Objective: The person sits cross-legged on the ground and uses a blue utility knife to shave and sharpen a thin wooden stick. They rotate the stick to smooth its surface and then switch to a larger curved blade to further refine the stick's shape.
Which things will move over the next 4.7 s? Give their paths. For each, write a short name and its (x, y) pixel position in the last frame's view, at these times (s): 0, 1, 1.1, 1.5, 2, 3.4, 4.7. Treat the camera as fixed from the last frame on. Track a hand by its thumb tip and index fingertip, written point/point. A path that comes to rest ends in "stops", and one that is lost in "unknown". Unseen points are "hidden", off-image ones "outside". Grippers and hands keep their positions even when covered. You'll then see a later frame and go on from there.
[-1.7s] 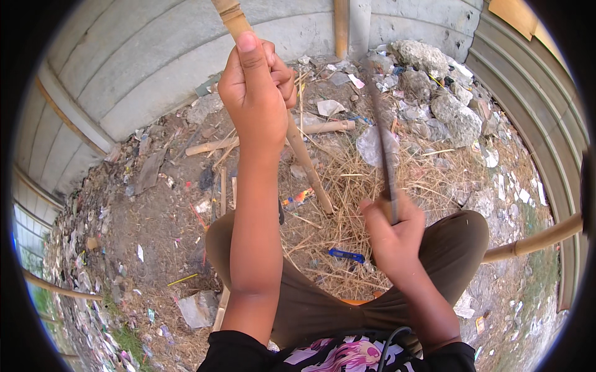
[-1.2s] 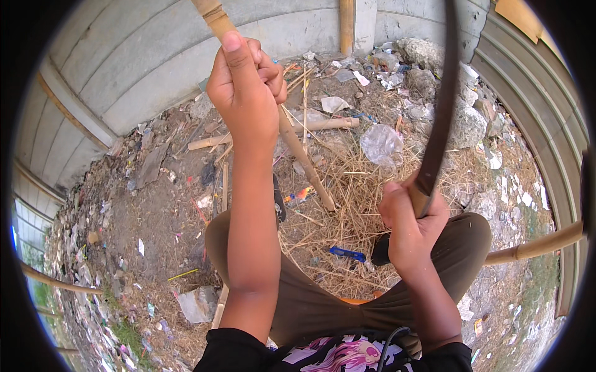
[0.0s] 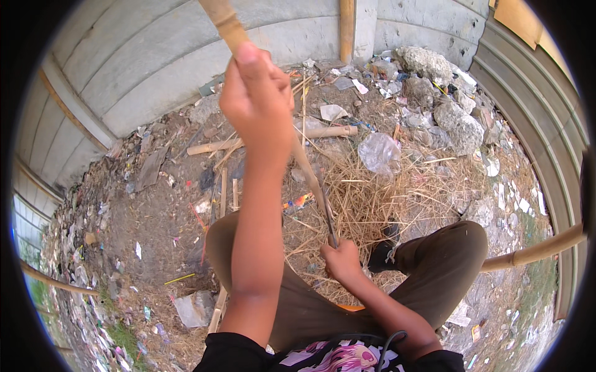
long flat bamboo stick: (298, 151) (281, 149) (271, 145) (274, 141) (281, 144) (290, 138) (314, 160)
curved machete with wooden handle: (328, 209) (323, 212) (334, 194) (315, 195) (331, 185) (352, 206) (339, 199)
left hand: (235, 44)/(265, 77) (229, 47)/(257, 71) (207, 54)/(237, 77) (210, 52)/(241, 73) (217, 52)/(249, 73) (212, 44)/(233, 59) (313, 29)/(323, 63)
right hand: (328, 241)/(333, 247) (325, 240)/(329, 247) (330, 235)/(336, 243) (323, 237)/(328, 246) (335, 231)/(341, 238) (332, 236)/(336, 241) (346, 235)/(356, 242)

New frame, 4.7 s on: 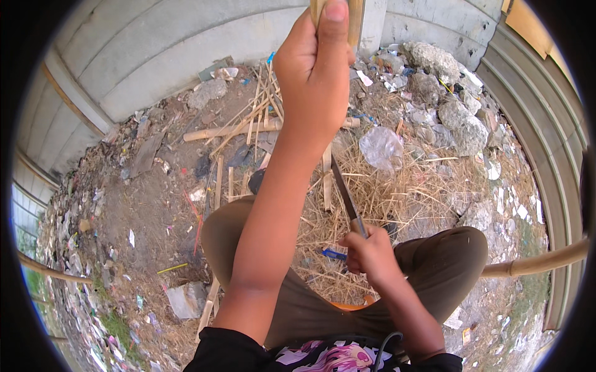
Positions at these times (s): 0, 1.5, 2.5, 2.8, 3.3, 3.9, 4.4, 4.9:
long flat bamboo stick: (327, 156) (326, 156) (313, 135) (310, 138) (297, 138) (284, 134) (283, 129) (308, 156)
curved machete with wooden handle: (346, 197) (355, 197) (335, 222) (338, 199) (336, 228) (369, 153) (330, 220) (321, 215)
left hand: (338, 7)/(345, 47) (330, 7)/(349, 36) (277, 5)/(297, 35) (280, 1)/(298, 34) (241, 12)/(266, 36) (225, 19)/(248, 41) (227, 17)/(247, 37) (260, 12)/(277, 43)
right hand: (350, 236)/(360, 244) (362, 220)/(376, 229) (334, 241)/(337, 247) (340, 223)/(345, 229) (336, 253)/(340, 258) (347, 204)/(350, 216) (326, 242)/(329, 250) (314, 220)/(318, 231)

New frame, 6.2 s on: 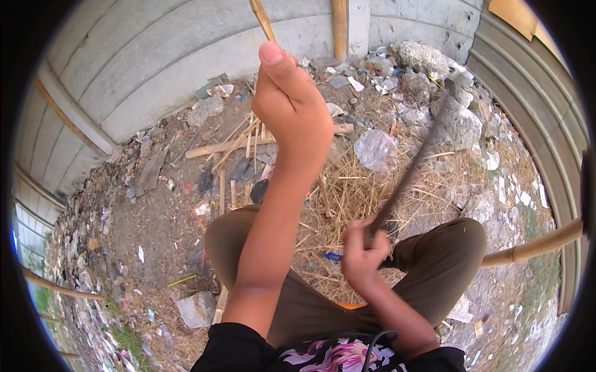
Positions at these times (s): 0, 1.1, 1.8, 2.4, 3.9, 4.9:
long flat bamboo stick: (264, 23) (283, 24) (293, 138) (288, 122) (255, 147) (234, 174)
curved machete with wooden handle: (408, 177) (329, 226) (313, 183) (464, 153) (341, 196) (318, 225)
left hand: (269, 53)/(302, 83) (290, 55)/(306, 81) (245, 37)/(269, 70) outside/(231, 11) (134, 15)/(161, 39) (66, 138)/(109, 133)
right hand: (344, 228)/(346, 239) (327, 236)/(329, 245) (325, 234)/(328, 243) (363, 208)/(368, 223) (332, 229)/(336, 237) (316, 253)/(319, 257)

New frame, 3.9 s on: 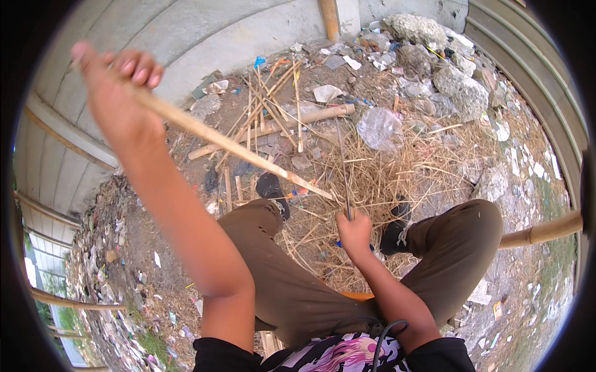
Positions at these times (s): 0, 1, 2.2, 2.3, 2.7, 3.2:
long flat bamboo stick: (233, 147) (224, 174) (210, 183) (210, 182) (233, 161) (232, 164)
curved machete with wooden handle: (346, 181) (326, 212) (334, 215) (333, 214) (299, 183) (315, 212)
left hand: (82, 50)/(116, 61) (53, 175)/(92, 159) (52, 154)/(80, 151) (47, 147)/(72, 146) (79, 87)/(92, 105) (84, 86)/(98, 104)
right hand: (340, 216)/(345, 224) (327, 243)/(330, 246) (328, 237)/(329, 244) (324, 234)/(325, 243) (317, 219)/(318, 246) (326, 220)/(331, 248)

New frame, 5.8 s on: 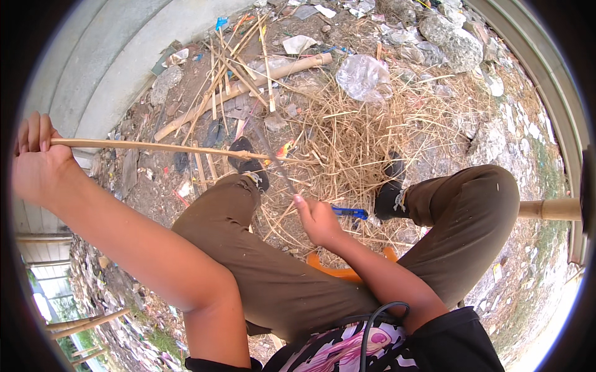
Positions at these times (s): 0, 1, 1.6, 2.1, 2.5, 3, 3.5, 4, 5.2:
long flat bamboo stick: hidden (163, 148) (165, 189) (206, 253) (205, 65) (272, 34) (260, 47) (228, 202) (309, 238)
curved machete with wooden handle: (279, 167) (280, 179) (331, 162) (297, 121) outside hidden outside (263, 126) (468, 11)
right hand: (302, 195)/(312, 217) (296, 186)/(308, 219) (310, 176)/(315, 204) (276, 164)/(278, 168) (357, 1)/(355, 5) outside (403, 22)/(419, 34) (371, 95)/(387, 93) (426, 49)/(426, 68)

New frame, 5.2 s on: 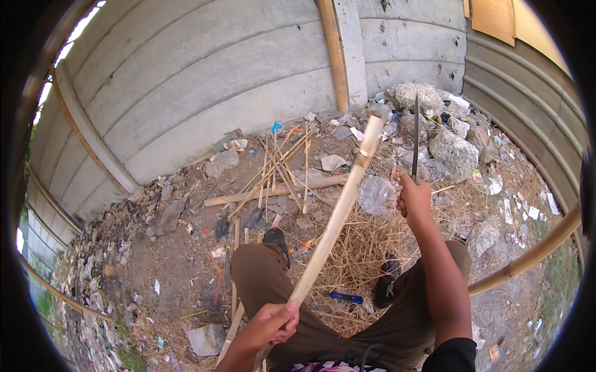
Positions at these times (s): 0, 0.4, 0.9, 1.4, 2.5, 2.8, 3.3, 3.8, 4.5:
long flat bamboo stick: (309, 274) (324, 258) (308, 259) (289, 214) (312, 249) (331, 304) (345, 303) (353, 294) (370, 296)
curved machete with wooden handle: (415, 144) (383, 135) (426, 131) (385, 187) (335, 262) stops
blue utility knife: (346, 297) (346, 297) (346, 297) (346, 297) (351, 228) (373, 306) (350, 317) (350, 316) (432, 181)
left hand: (289, 300)/(287, 326) (314, 266)/(308, 291) (284, 287)/(286, 292) (280, 235)/(287, 249) (305, 261)/(304, 271) (316, 318)/(323, 328) (329, 326)/(340, 331) (333, 330)/(340, 329) (334, 339)/(341, 338)
right hand: (397, 174)/(399, 187) (389, 174)/(384, 191) (417, 139)/(415, 151) (376, 193)/(379, 201) (367, 237)/(371, 234) (366, 306)/(377, 308) (349, 309)/(359, 313) (361, 293)/(367, 306) (434, 189)/(441, 201)

